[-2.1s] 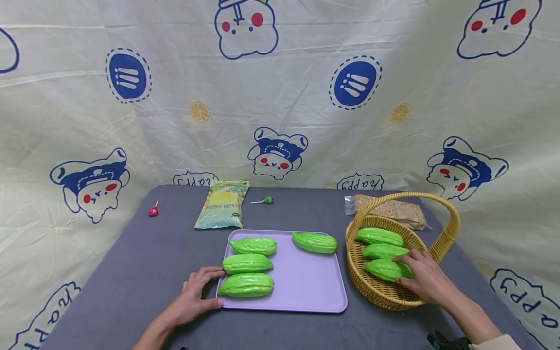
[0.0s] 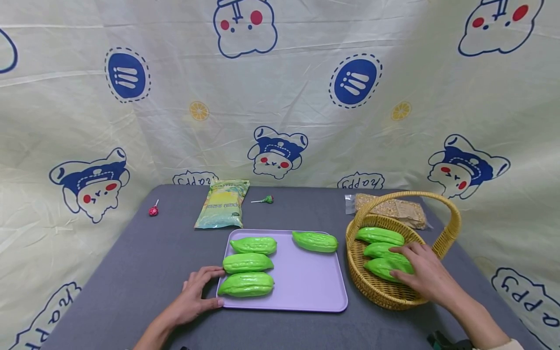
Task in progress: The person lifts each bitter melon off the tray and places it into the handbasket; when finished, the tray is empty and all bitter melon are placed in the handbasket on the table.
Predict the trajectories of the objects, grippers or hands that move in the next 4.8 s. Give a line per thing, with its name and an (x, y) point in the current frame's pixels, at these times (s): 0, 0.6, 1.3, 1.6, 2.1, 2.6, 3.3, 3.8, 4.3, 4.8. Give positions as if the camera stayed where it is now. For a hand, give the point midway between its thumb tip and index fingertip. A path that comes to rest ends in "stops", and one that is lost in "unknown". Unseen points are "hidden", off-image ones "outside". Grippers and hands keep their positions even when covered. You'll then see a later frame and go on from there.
green bitter melon: (315, 241) (315, 241) (315, 241) (315, 241) (315, 241) (315, 241) (312, 242) (310, 245) (305, 258) (305, 268)
right hand: (396, 261) (376, 259) (340, 257) (329, 253) (320, 248) (319, 243) (319, 239) (317, 244) (315, 255) (317, 265)

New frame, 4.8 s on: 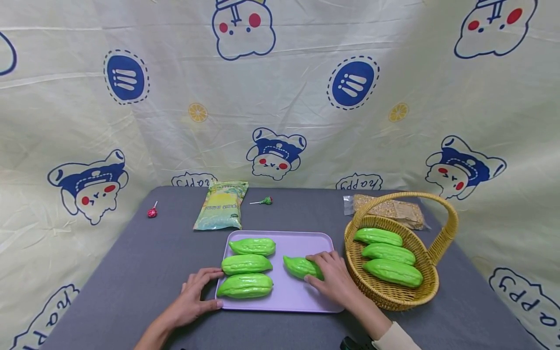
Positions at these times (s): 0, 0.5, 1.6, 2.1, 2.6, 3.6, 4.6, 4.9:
green bitter melon: (304, 268) (303, 275) (303, 279) (309, 272) (321, 267) (364, 264) (386, 270) (384, 277)
right hand: (316, 265) (316, 273) (315, 276) (321, 271) (333, 265) (374, 263) (394, 268) (394, 275)

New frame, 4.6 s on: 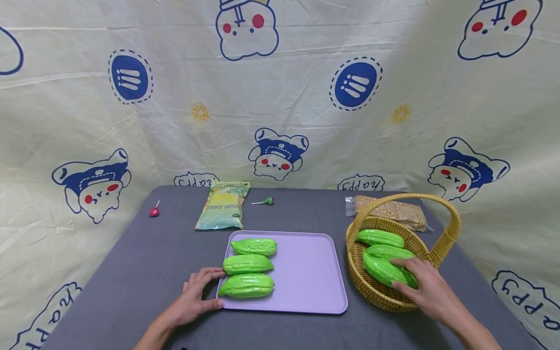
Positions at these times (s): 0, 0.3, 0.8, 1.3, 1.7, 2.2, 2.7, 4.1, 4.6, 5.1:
green bitter melon: (388, 271) (386, 278) (386, 283) (386, 284) (387, 285) (388, 286) (389, 286) stops
right hand: (396, 270) (396, 277) (394, 282) (393, 282) (393, 284) (390, 283) (390, 284) (375, 270) (345, 273) (313, 286)

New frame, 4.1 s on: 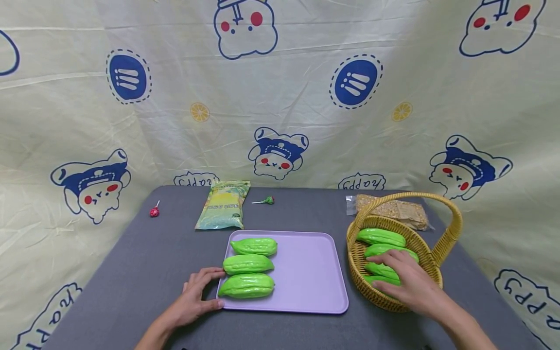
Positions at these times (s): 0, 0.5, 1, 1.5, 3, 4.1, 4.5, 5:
green bitter melon: (248, 286) (248, 286) (248, 286) (248, 286) (246, 286) (252, 284) (267, 280) (292, 274)
right hand: (375, 270) (345, 273) (313, 286) (291, 292) (264, 284) (270, 283) (286, 280) (308, 273)

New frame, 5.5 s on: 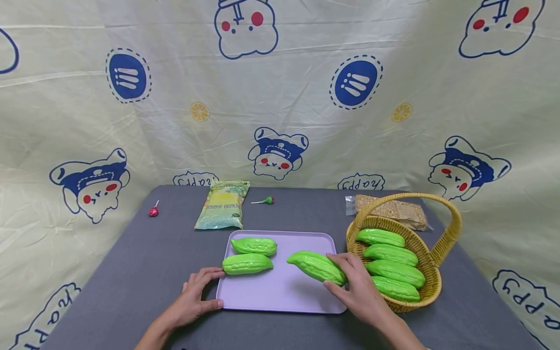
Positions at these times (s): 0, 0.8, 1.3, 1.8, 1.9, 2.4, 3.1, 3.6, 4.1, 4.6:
green bitter melon: (318, 267) (360, 262) (384, 260) (391, 262) (390, 262) (387, 260) (387, 256) (389, 253) (380, 245) (371, 245)
right hand: (334, 266) (375, 262) (398, 261) (404, 261) (403, 261) (400, 258) (401, 259) (405, 257) (391, 248) (383, 243)

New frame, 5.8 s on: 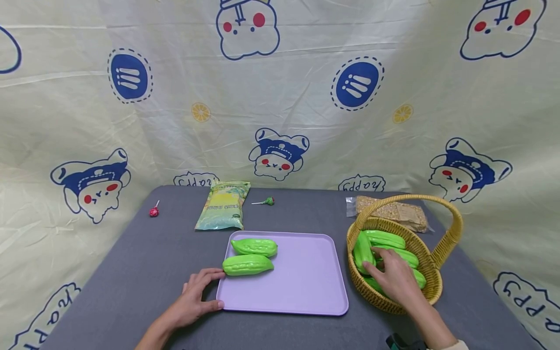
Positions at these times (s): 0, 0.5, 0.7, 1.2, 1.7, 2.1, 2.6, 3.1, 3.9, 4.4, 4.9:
right hand: (374, 253) (374, 256) (374, 257) (375, 256) (370, 255) (353, 255) (319, 262) (287, 265) (266, 263) stops

